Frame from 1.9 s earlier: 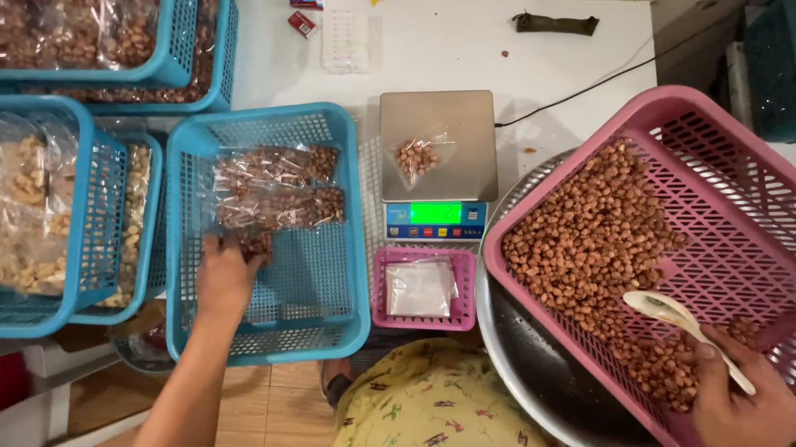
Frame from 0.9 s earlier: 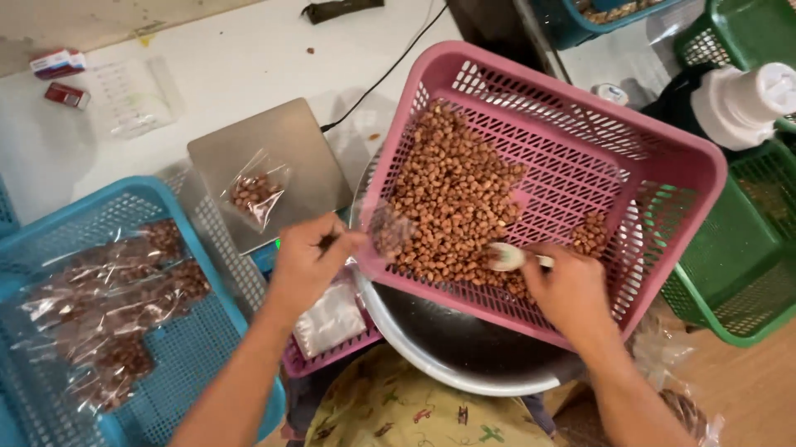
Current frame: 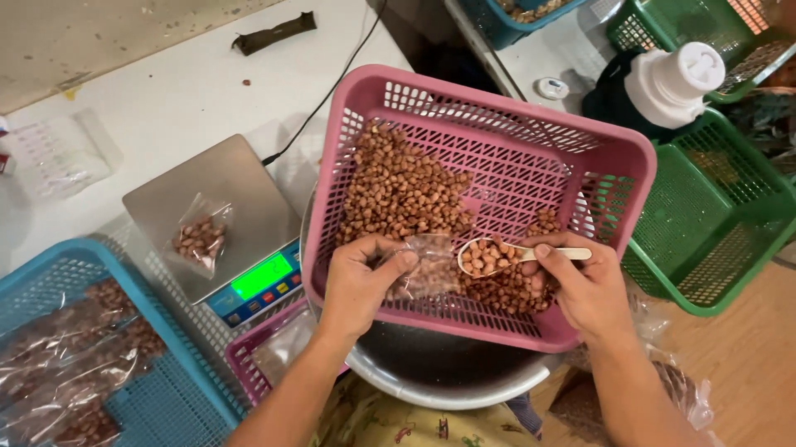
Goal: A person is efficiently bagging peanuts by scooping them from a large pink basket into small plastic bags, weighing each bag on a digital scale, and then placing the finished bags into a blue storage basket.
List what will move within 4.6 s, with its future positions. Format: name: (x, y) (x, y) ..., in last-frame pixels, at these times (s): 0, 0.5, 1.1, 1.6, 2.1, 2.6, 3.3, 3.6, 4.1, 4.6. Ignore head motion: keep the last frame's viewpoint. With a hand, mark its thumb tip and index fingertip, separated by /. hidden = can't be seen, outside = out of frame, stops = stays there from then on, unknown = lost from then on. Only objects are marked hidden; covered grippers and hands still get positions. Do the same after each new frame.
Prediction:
white plastic spoon: (512, 256) (503, 258) (538, 232) (510, 245) (477, 261) (485, 276) (498, 299) (503, 310) (496, 302) (489, 278)
small clear peanut bag: (427, 267) (466, 269) (435, 265) (202, 218) (254, 245) (449, 287) (458, 303) (460, 315) (460, 314) (200, 215)
left hand: (414, 254)/(412, 252) (473, 291)/(471, 260) (446, 271)/(452, 243) (204, 194)/(198, 226) (277, 249)/(218, 209) (457, 292)/(450, 235) (453, 287)/(461, 252) (454, 271)/(469, 267) (450, 265)/(466, 287) (195, 189)/(204, 203)
right hand: (535, 246)/(526, 239) (519, 280)/(507, 272) (561, 246)/(557, 239) (533, 250)/(531, 240) (498, 274)/(493, 258) (488, 311)/(464, 291) (487, 310)/(462, 289) (489, 311)/(466, 279) (488, 306)/(467, 262) (505, 283)/(499, 254)

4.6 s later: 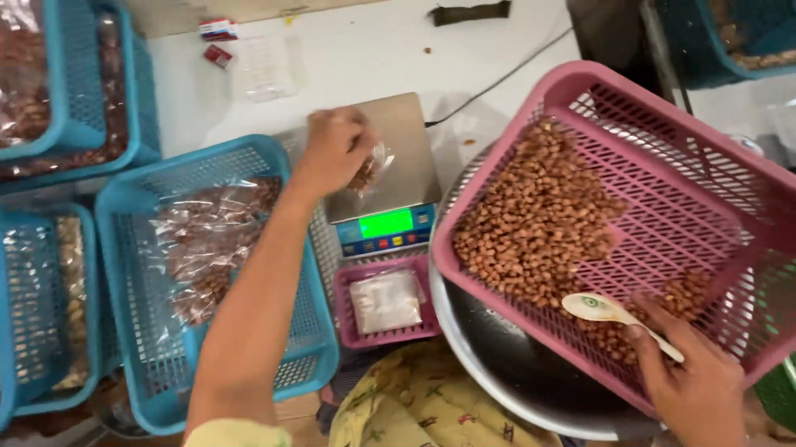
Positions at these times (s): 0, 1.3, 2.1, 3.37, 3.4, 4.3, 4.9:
white plastic spoon: (619, 317) hidden (637, 352) (620, 317) (619, 318) (620, 303) (643, 305)
small clear peanut bag: (368, 155) (584, 316) (585, 335) (366, 143) (364, 141) (224, 282) (227, 287)
left hand: (376, 132)/(374, 146) (591, 307)/(608, 284) (602, 302)/(612, 298) (385, 143)/(374, 128) (384, 144)/(373, 120) (235, 288)/(201, 273) (367, 298)/(367, 303)
right hand: (636, 328)/(642, 297) (612, 339)/(600, 309) (619, 347)/(616, 316) (639, 328)/(641, 306) (640, 327)/(642, 305) (643, 307)/(645, 291) (666, 316)/(661, 307)

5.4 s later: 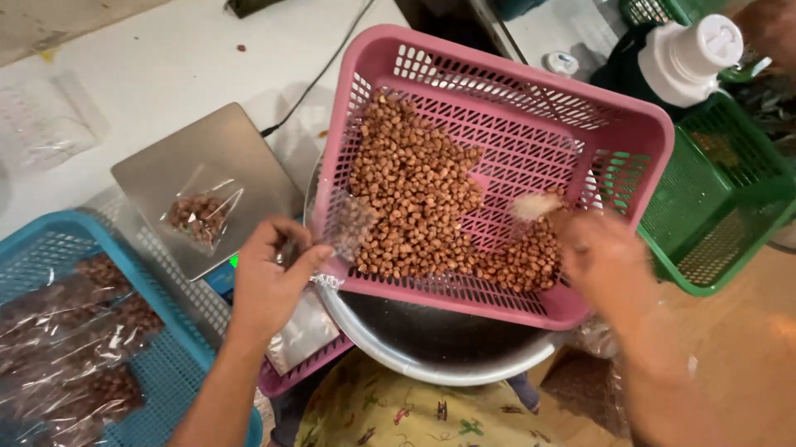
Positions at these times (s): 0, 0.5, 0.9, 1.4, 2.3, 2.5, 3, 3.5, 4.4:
white plastic spoon: (547, 209) (532, 255) (479, 239) (538, 242) (556, 220) (565, 217) (549, 229) (523, 234) (527, 227)
small clear peanut bag: (338, 230) (339, 254) (371, 253) (441, 245) (474, 246) (466, 249) (240, 208) (70, 209) hidden
left hand: (330, 246)/(307, 239) (331, 255)/(337, 244) (354, 258)/(363, 246) (431, 235)/(430, 232) (489, 263)/(491, 223) (478, 258)/(480, 237) (274, 196)/(261, 191) (59, 192)/(65, 185) (198, 332)/(189, 324)
right hand: (564, 243)/(563, 236) (534, 267)/(530, 264) (483, 239)/(472, 232) (558, 239)/(548, 232) (576, 240)/(573, 234) (588, 232)/(583, 224) (569, 238)/(571, 228) (540, 238)/(540, 235) (552, 232)/(551, 227)

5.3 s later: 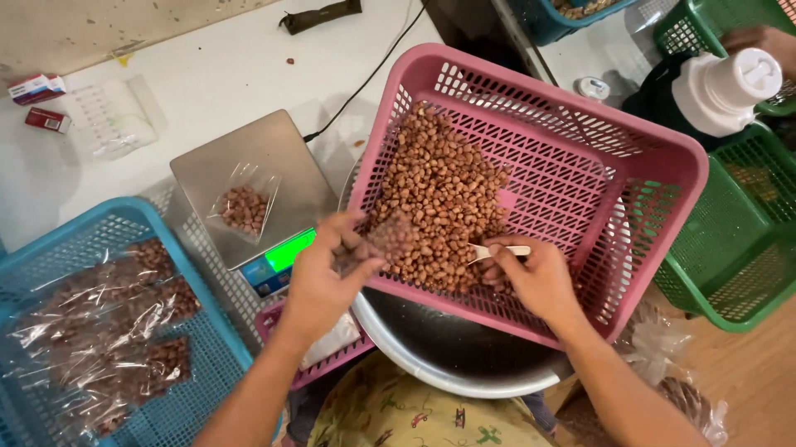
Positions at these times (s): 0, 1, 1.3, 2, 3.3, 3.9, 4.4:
white plastic spoon: (489, 252) (549, 255) (549, 255) (545, 247) (580, 221) (583, 233) (530, 253)
small clear peanut bag: (379, 240) (447, 252) (457, 249) (503, 253) (477, 265) (414, 261) (221, 175)
left hand: (379, 260)/(364, 220) (436, 235)/(430, 235) (438, 232)/(447, 236) (509, 285)/(509, 240) (477, 287)/(487, 236) (413, 247)/(419, 257) (238, 172)/(226, 151)
right hand: (485, 255)/(474, 248) (572, 252)/(562, 247) (569, 253)/(559, 249) (566, 259)/(545, 258) (614, 243)/(596, 231) (609, 245)/(605, 241) (548, 260)/(549, 244)

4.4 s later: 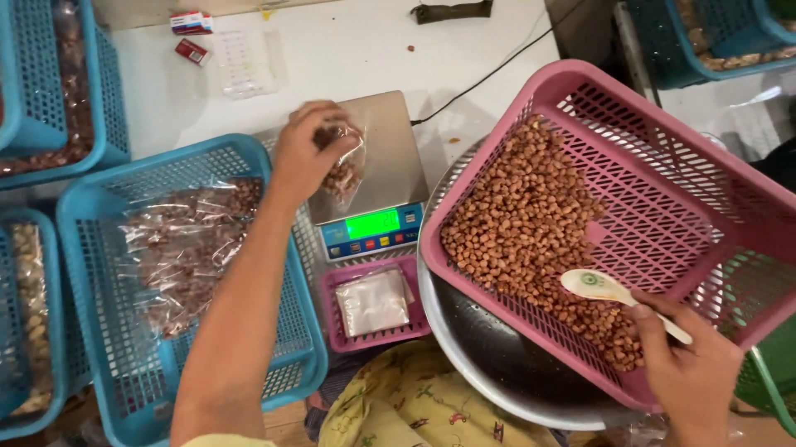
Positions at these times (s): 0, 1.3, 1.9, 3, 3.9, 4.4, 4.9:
white plastic spoon: (618, 294) hidden (613, 328) (593, 293) (556, 269) (597, 281) (629, 278)
small clear peanut bag: (340, 140) (576, 315) (566, 325) (194, 261) hidden hidden hidden
small clear peanut bag: hidden hidden hidden hidden (476, 232) (520, 272) (579, 276)
left hand: (355, 142)/(349, 120) (577, 302)/(600, 277) (583, 279)/(593, 283) (242, 278)/(207, 260) (462, 250)/(445, 230) (508, 254)/(518, 253) (579, 301)/(580, 262)
right hand: (638, 306)/(640, 291) (599, 333)/(591, 297) (595, 326)/(604, 280) (612, 294)/(614, 272) (547, 269)/(541, 260) (620, 283)/(609, 273) (645, 295)/(628, 288)

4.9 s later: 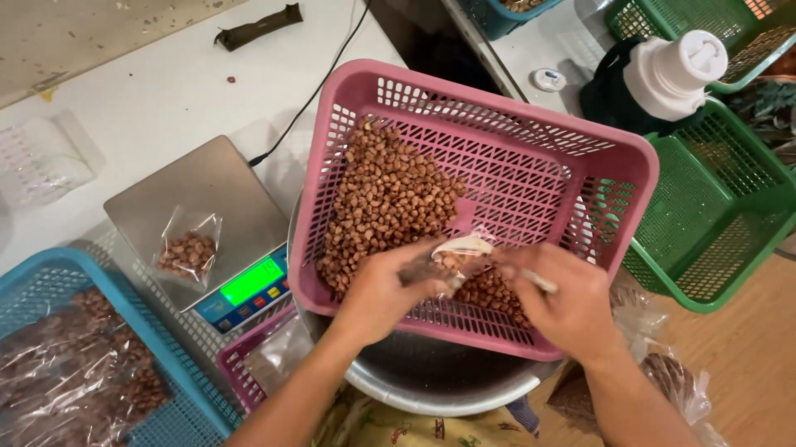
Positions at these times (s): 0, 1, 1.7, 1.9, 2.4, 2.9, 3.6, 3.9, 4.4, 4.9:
white plastic spoon: (490, 253) (514, 238) (492, 238) (483, 236) (489, 233) (467, 257) (473, 250) (499, 256) (483, 259) (539, 223)
small clear peanut bag: (450, 266) (199, 255) outside (82, 412) hidden hidden hidden hidden hidden hidden
small clear peanut bag: hidden hidden hidden hidden (301, 337) (262, 287) (384, 276) (412, 283) (450, 270) (422, 267)
left hand: (455, 292)/(450, 250) (197, 238)/(212, 244) outside/(31, 391) (114, 416)/(106, 389) (300, 347)/(279, 325) (268, 280)/(265, 293) (364, 278)/(366, 283) (388, 262)/(398, 262) (446, 284)/(444, 254) (438, 285)/(436, 250)
right hand: (506, 267)/(493, 262) (535, 248)/(537, 237) (502, 241)/(510, 231) (490, 246)/(500, 225) (510, 240)/(514, 228) (479, 267)/(476, 259) (491, 247)/(483, 238) (518, 253)/(508, 246) (499, 267)/(488, 265) (567, 247)/(566, 242)

